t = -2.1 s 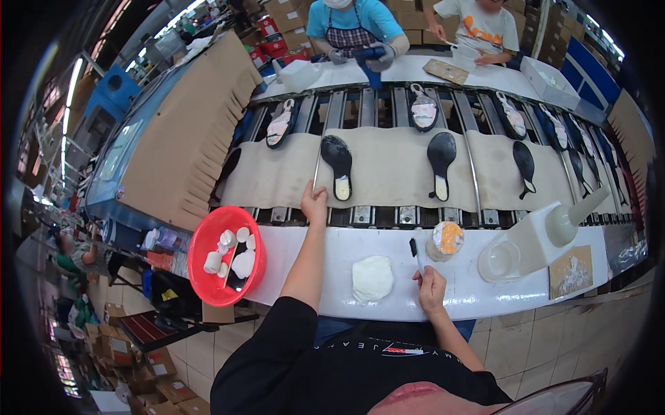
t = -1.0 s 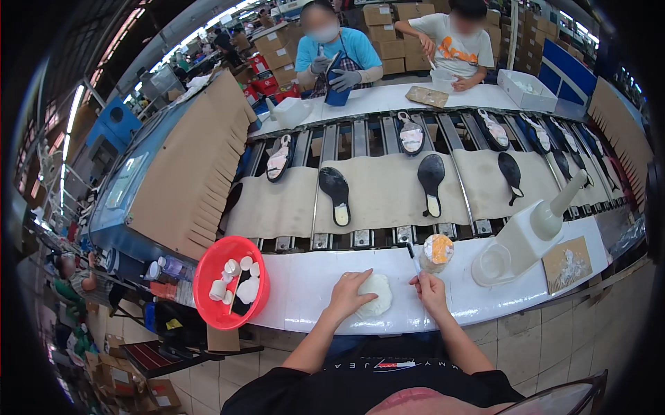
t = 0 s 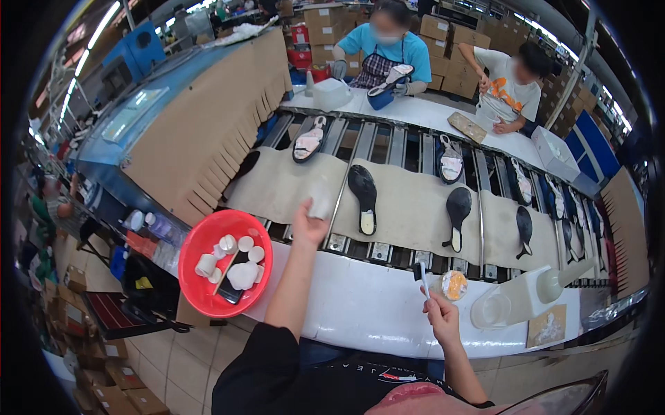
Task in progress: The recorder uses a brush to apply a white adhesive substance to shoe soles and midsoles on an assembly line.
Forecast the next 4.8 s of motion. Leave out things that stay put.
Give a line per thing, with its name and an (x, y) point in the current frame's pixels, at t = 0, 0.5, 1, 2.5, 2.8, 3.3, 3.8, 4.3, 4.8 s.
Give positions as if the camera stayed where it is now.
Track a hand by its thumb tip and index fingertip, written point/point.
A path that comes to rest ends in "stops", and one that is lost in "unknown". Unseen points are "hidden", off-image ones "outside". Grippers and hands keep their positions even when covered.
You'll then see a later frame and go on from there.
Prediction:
light blue toothbrush with black bristles: (424, 282) (366, 177) (311, 145) (302, 153) (302, 158) (310, 145) (304, 157) (313, 144) (329, 131)
stack of thin white pads: (320, 199) (298, 176) (292, 174) (302, 168) (303, 162) (306, 161) (305, 158) (303, 161) (309, 164)
left hand: (309, 200)/(317, 194) (288, 180)/(294, 175) (280, 175)/(290, 166) (289, 160)/(301, 160) (292, 163)/(305, 157) (294, 163)/(305, 156) (305, 167)/(310, 159) (303, 164)/(304, 156) (305, 171)/(308, 166)
right hand: (426, 304)/(423, 294) (381, 190)/(375, 177) (326, 147)/(322, 145) (307, 163)/(308, 160) (309, 163)/(312, 161) (314, 158)/(315, 156) (315, 160)/(314, 156) (308, 161)/(310, 158) (321, 143)/(321, 147)

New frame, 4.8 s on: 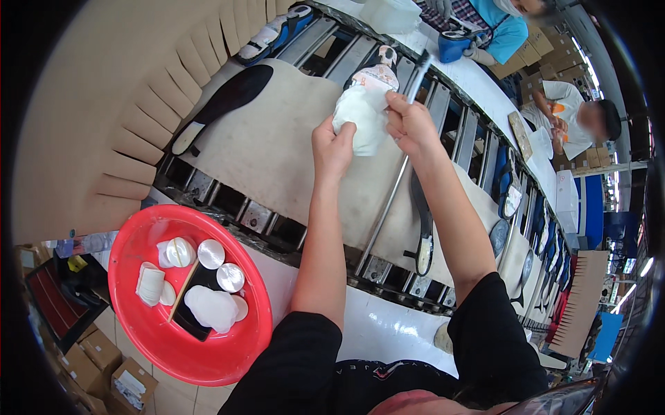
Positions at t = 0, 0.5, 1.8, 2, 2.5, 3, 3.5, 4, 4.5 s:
light blue toothbrush with black bristles: (417, 80) (370, 68) (394, 70) (401, 75) (370, 80) (306, 51) (274, 62) (267, 77) (285, 61)
stack of thin white pads: (362, 119) (305, 115) (340, 123) (342, 121) (308, 113) (289, 118) (271, 121) stops
single thin white pad: hidden (358, 102) (361, 88) (354, 92) stops
left hand: (348, 125)/(352, 116) (291, 122)/(289, 112) (319, 121)/(338, 108) (319, 118)/(336, 105) (284, 118)/(294, 106) (268, 125)/(275, 109) (253, 131)/(261, 113) (249, 134)/(256, 116) (249, 135)/(256, 118)
right hand: (393, 90)/(390, 98) (363, 94)/(364, 97) (381, 86)/(383, 86) (386, 92)/(386, 94) (379, 105)/(370, 99) (323, 68)/(316, 56) (296, 72)/(284, 63) (286, 88)/(278, 76) (299, 75)/(296, 67)

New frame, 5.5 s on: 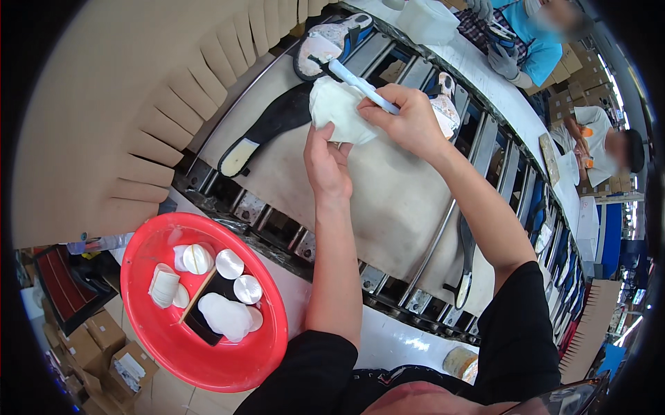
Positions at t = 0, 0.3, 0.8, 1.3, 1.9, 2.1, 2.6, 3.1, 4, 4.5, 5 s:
light blue toothbrush with black bristles: (363, 86) (366, 81) (362, 87) (359, 85) (361, 78) (359, 81) (366, 83) (364, 87) (357, 112) (370, 56) (341, 37)
stack of thin white pads: (341, 112) (340, 107) (339, 108) (331, 105) (352, 102) (350, 105) (347, 100) (331, 108) (321, 123) (278, 129) (281, 124)
single thin white pad: hidden hidden hidden hidden hidden hidden hidden hidden hidden (350, 96) (338, 62)
left hand: (326, 123)/(330, 104) (339, 127)/(332, 112) (336, 122)/(329, 102) (334, 124)/(328, 104) (336, 125)/(329, 99) (337, 128)/(331, 100) (339, 128)/(323, 101) (323, 130)/(332, 111) (324, 125)/(324, 122) (284, 129)/(281, 127) (291, 126)/(288, 123)
right hand: (366, 110)/(365, 104) (363, 105)/(363, 103) (361, 113)/(360, 112) (354, 115)/(353, 113) (346, 115)/(346, 120) (347, 117)/(347, 124) (350, 113)/(348, 121) (352, 121)/(350, 122) (349, 143)/(351, 145) (363, 95)/(360, 95) (350, 58)/(356, 49)

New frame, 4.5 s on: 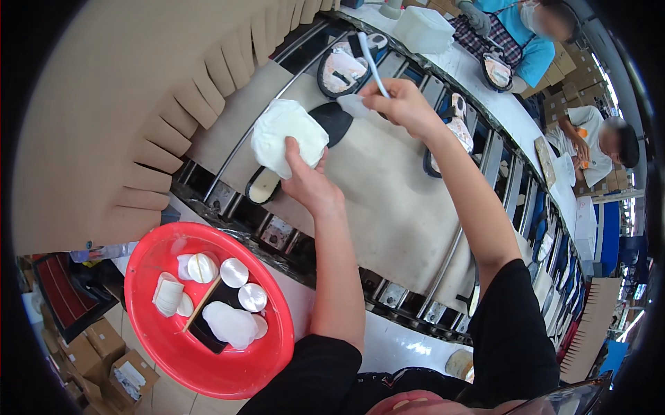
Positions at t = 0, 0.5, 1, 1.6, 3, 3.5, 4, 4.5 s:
light blue toothbrush with black bristles: (373, 65) (343, 46) (340, 66) (363, 69) (544, 283) (486, 412) (473, 402) (483, 395)
stack of thin white pads: (288, 138) (290, 134) (300, 133) (304, 132) (462, 176) (413, 402) (422, 399) (422, 399)
black sole with cream heel patch: (301, 146) (301, 146) (301, 146) (301, 146) (301, 146) (301, 146) (301, 146) (377, 218)
single thin white pad: (353, 105) (339, 71) (339, 80) (355, 72) stops
left hand: (289, 139)/(284, 137) (296, 135)/(292, 133) (301, 134)/(297, 131) (303, 134)/(300, 131) (391, 127)/(379, 104) (394, 351)/(392, 341) (258, 167)/(238, 174) (358, 254)/(364, 224)
right hand: (366, 104)/(363, 104) (351, 67)/(358, 58) (350, 78)/(349, 70) (345, 85)/(387, 73) (534, 317)/(539, 291) outside/(474, 414) outside/(472, 407) (471, 409)/(481, 402)

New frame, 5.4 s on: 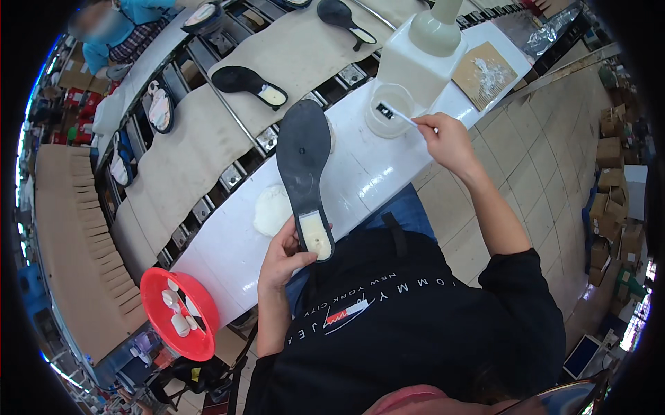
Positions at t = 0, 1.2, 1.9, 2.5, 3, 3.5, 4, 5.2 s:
light blue toothbrush with black bristles: (400, 115) (319, 133) (329, 214) (341, 179) (343, 143) (320, 151) (319, 103) (319, 163)
black sole with cream heel patch: (306, 176) (307, 190) (305, 186) (309, 180) (302, 186) (299, 192) (297, 193) (292, 200)
left hand: (317, 259)/(313, 209) (312, 277)/(318, 215) (317, 267)/(315, 205) (335, 260)/(322, 200) (322, 266)/(310, 204) (314, 272)/(305, 209) stops
right hand: (423, 128)/(417, 123) (347, 132)/(339, 128) (366, 218)/(351, 209) (373, 198)/(362, 185) (371, 160)/(362, 149) (352, 155)/(343, 147) (343, 115)/(337, 109) (350, 180)/(337, 169)

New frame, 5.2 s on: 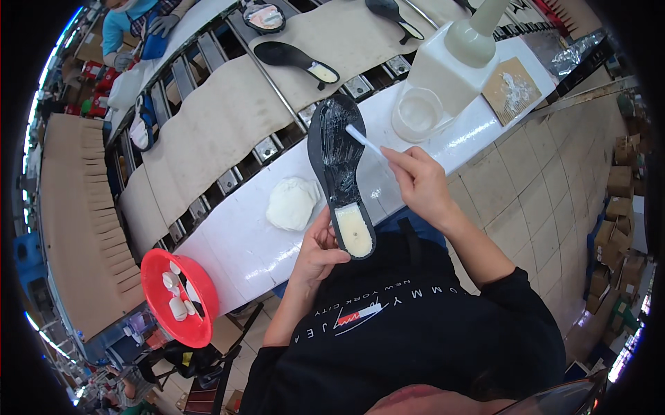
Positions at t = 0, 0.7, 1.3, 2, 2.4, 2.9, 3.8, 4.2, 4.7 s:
light blue toothbrush with black bristles: (369, 144) (326, 119) (332, 166) (344, 201) (353, 209) (346, 206) (342, 225) (335, 194) (300, 187)
black sole with cream heel patch: (341, 174) (344, 177) (344, 175) (338, 171) (336, 171) (331, 161) (314, 165) (274, 163) (266, 166)
left hand: (350, 259)/(340, 196) (358, 260)/(346, 198) (359, 257)/(346, 189) (353, 255)/(341, 187) (353, 251)/(337, 183) (348, 225)/(340, 184) (330, 223)/(323, 191) (308, 210)/(293, 184) (298, 214)/(287, 192)
right hand: (397, 165)/(387, 152) (356, 130)/(348, 120) (362, 166)/(352, 159) (384, 198)/(372, 190) (391, 218)/(381, 212) (384, 209)/(375, 201) (387, 219)/(375, 215) (377, 208)/(365, 196) (349, 193)/(335, 185)

